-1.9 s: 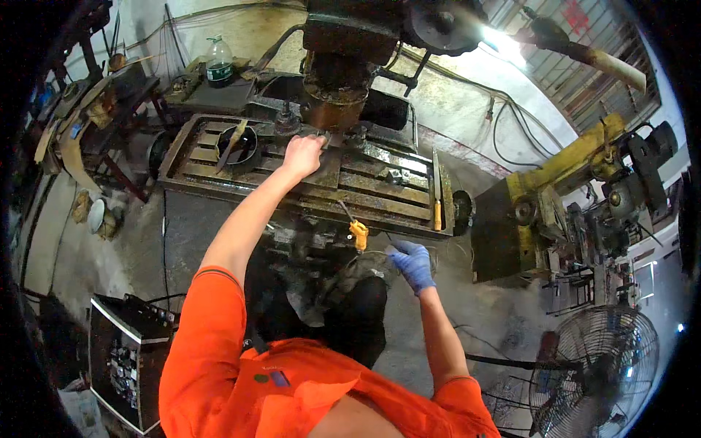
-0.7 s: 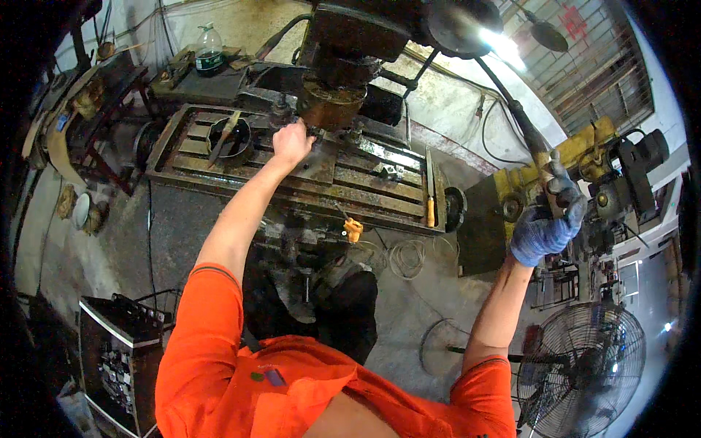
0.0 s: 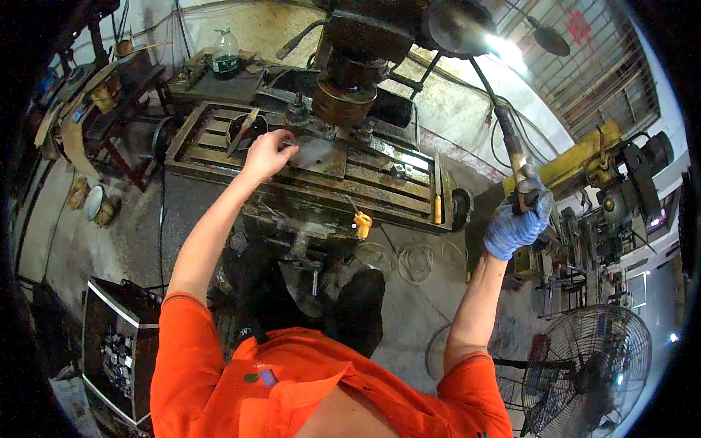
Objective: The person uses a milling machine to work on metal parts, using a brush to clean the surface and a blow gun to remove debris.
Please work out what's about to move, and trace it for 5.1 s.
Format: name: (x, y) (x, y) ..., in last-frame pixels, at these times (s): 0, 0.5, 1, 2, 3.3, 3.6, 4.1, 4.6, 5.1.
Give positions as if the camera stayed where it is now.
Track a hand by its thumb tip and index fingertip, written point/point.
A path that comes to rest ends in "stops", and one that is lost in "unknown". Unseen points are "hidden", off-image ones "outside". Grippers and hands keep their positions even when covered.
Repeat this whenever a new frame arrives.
yellow air blow gun: (363, 223) (363, 223) (363, 223) (363, 223) (396, 202) (348, 175) (351, 205) (366, 218) (362, 182)
long milling machine feed lever: (513, 146) (502, 153) (508, 150) (559, 128) (592, 76) stops
small metal part: (288, 142) (276, 139) (202, 147) hidden hidden hidden hidden hidden hidden
small metal part: hidden hidden hidden hidden (149, 204) (164, 201) (206, 192) (318, 143) (313, 147)
left hand: (295, 148)/(290, 137) (285, 146)/(279, 136) (213, 154)/(207, 141) (124, 344)/(120, 341) (137, 200)/(143, 197) (151, 196)/(159, 192) (194, 182)/(204, 182) (322, 147)/(309, 148) (309, 155)/(311, 146)
right hand: (543, 194)/(524, 191) (531, 200)/(510, 195) (522, 190)/(524, 178) (586, 160)/(582, 146) (377, 215)/(390, 204) (346, 191)/(363, 192) (353, 226)/(373, 229) (365, 235)/(383, 238) (361, 194)/(373, 200)

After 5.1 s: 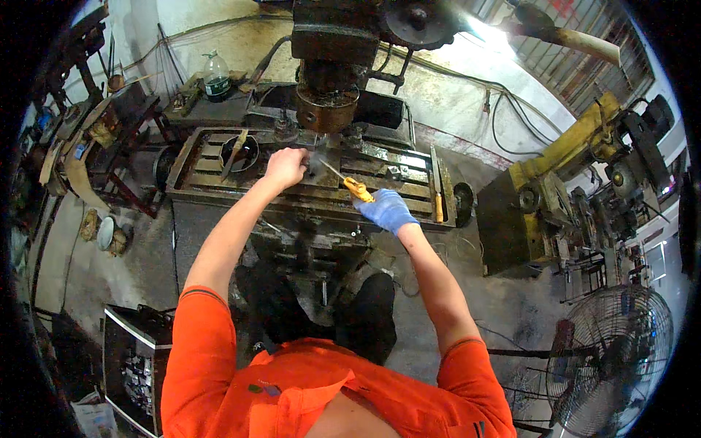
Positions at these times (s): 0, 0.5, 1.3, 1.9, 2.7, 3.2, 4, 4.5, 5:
yellow air blow gun: (356, 188) (360, 226) stops
long milling machine feed lever: (575, 41) (575, 41) (535, 86) (500, 117) (490, 133) (481, 140) (517, 126) (539, 114) (570, 41)
small metal part: (306, 160) (313, 143) (315, 143) (297, 146) (173, 208) (161, 216) (132, 378) hidden hidden
left hand: (302, 168)/(303, 159) (318, 153)/(312, 142) (315, 149)/(303, 145) (300, 154)/(294, 141) (182, 203)/(176, 192) (167, 210)/(163, 201) (137, 380)/(127, 379) (139, 377)/(134, 377) (80, 328)/(83, 321)
right hand: (356, 201)/(371, 205) (361, 235)/(372, 232) (612, 144)/(591, 122) (566, 178)/(541, 180) (539, 188)/(515, 187) (523, 186)/(503, 192) (536, 144)/(548, 148) (569, 124)/(566, 110) (586, 129)/(582, 113)

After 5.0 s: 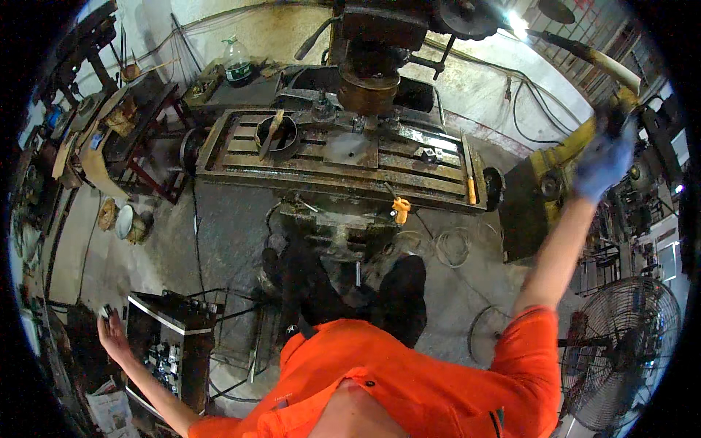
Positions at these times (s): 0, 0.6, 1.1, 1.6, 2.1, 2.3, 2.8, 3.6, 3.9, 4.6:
yellow air blow gun: (401, 209) (394, 205) (377, 150) (399, 183) (424, 177) (405, 188) (399, 210) stops
long milling machine feed lever: (594, 57) (594, 57) (594, 57) (594, 57) (594, 57) (594, 57) (594, 57) (543, 107) (544, 108) (550, 108)
small metal part: (107, 312) (190, 215) (196, 220) (272, 202) (348, 139) (340, 133) (355, 124) (352, 125) (348, 124) hidden
left hand: (100, 319)/(103, 311) (178, 209)/(183, 209) (185, 221)/(187, 219) (263, 195)/(267, 195) (345, 144)/(346, 136) (334, 144)/(337, 135) (356, 135)/(354, 123) (353, 131)/(340, 122) (349, 130)/(337, 121) (254, 143)/(253, 136)
right hand: (611, 123)/(607, 108) (386, 216)/(391, 213) (382, 163)/(393, 164) (394, 202)/(414, 207) (415, 195)/(420, 198) (399, 200)/(400, 194) (435, 224)/(441, 220) (584, 158)/(570, 148) (585, 157)/(565, 143) (590, 156)/(573, 139)

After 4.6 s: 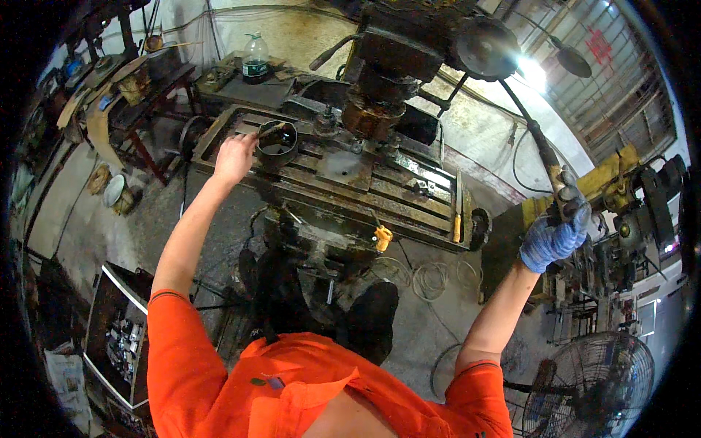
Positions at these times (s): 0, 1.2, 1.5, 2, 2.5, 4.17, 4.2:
long milling machine feed lever: (549, 159) (543, 158) (548, 161) (538, 166) (527, 169) (570, 132) (566, 125)
wooden-handled brush: (268, 131) (234, 145) (319, 136) (339, 143) (275, 124) (275, 140) (275, 140)
left hand: (253, 143)/(254, 136) (220, 149)/(221, 144) (306, 138)/(305, 137) (329, 146)/(328, 144) (262, 136)/(260, 131) (188, 138)/(188, 139) (188, 139)/(188, 140)
right hand: (581, 210)/(566, 192) (574, 209)/(560, 196) (581, 209)/(565, 191) (570, 218)/(547, 212) (553, 222)/(534, 208) (582, 143)/(578, 153) (586, 138)/(583, 147)

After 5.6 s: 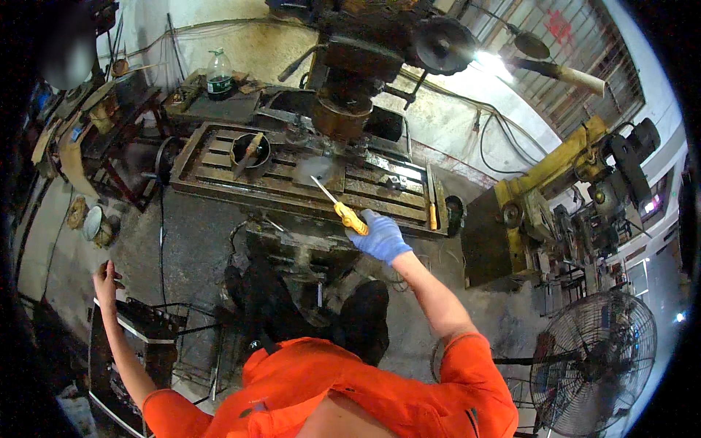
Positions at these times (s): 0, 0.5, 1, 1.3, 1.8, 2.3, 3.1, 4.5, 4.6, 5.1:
yellow air blow gun: (347, 216) (351, 168) (365, 206) (357, 226) (313, 264) (271, 285) (360, 231) stops
long milling machine feed lever: (566, 74) (566, 74) (566, 74) (566, 74) (566, 74) (566, 74) (566, 74) (507, 141) (512, 137) (502, 147)
small metal part: (114, 275) (114, 316) (117, 353) hidden hidden hidden hidden hidden hidden hidden
small metal part: hidden hidden hidden (131, 341) (97, 324) (207, 242) (316, 163) (326, 148) (326, 148) (309, 154)
left hand: (109, 262)/(112, 262) (89, 317)/(89, 317) (122, 358)/(113, 349) (129, 351)/(129, 347) (87, 324)/(92, 321) (210, 232)/(210, 235) (318, 171)/(314, 166) (325, 155)/(313, 145) (324, 154)/(312, 145) (313, 161)/(306, 150)
right hand: (351, 230)/(364, 219) (352, 184)/(365, 185) (364, 224)/(377, 226) (355, 244)/(366, 243) (318, 284)/(323, 269) (286, 301)/(306, 286) (358, 234)/(364, 233) (550, 186)/(530, 179) (555, 180)/(532, 171) (535, 188)/(517, 187)

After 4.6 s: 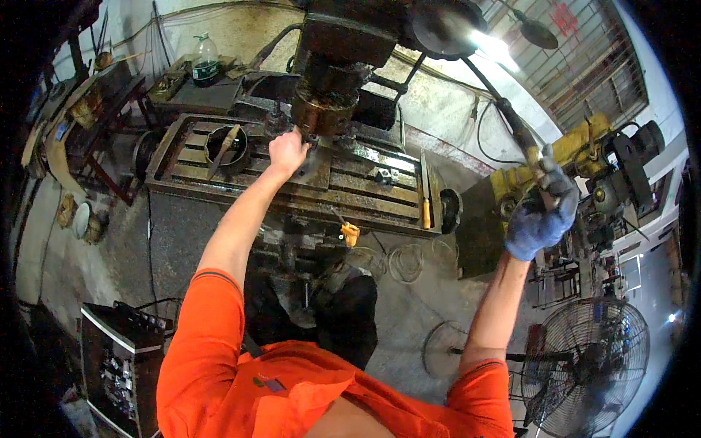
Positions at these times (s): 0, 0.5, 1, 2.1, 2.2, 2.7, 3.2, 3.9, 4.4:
yellow air blow gun: (349, 232) (349, 232) (349, 232) (349, 232) (349, 232) (349, 232) (349, 232) (350, 223) (327, 169)
long milling machine feed lever: (526, 140) (513, 152) (502, 159) (511, 150) (512, 149) (547, 145) (596, 92) stops
small metal part: (310, 139) (290, 147) (242, 168) (101, 361) hidden hidden hidden hidden hidden
small metal part: hidden hidden hidden hidden hidden hidden (66, 266) (121, 218) (148, 206)
left hand: (307, 146)/(295, 135) (294, 154)/(286, 142) (250, 172)/(246, 164) (103, 362)/(97, 365) (113, 363)/(104, 364) (108, 355)/(100, 353) (58, 267)/(64, 261) (116, 220)/(115, 209) (144, 206)/(142, 195)
right hand: (572, 197)/(546, 182) (547, 202)/(526, 198) (533, 203)/(511, 212) (534, 175)/(538, 173) (534, 174)/(539, 169) (574, 164)/(573, 155) (593, 150)/(597, 137) (340, 239)/(353, 226) (334, 186)/(340, 185)

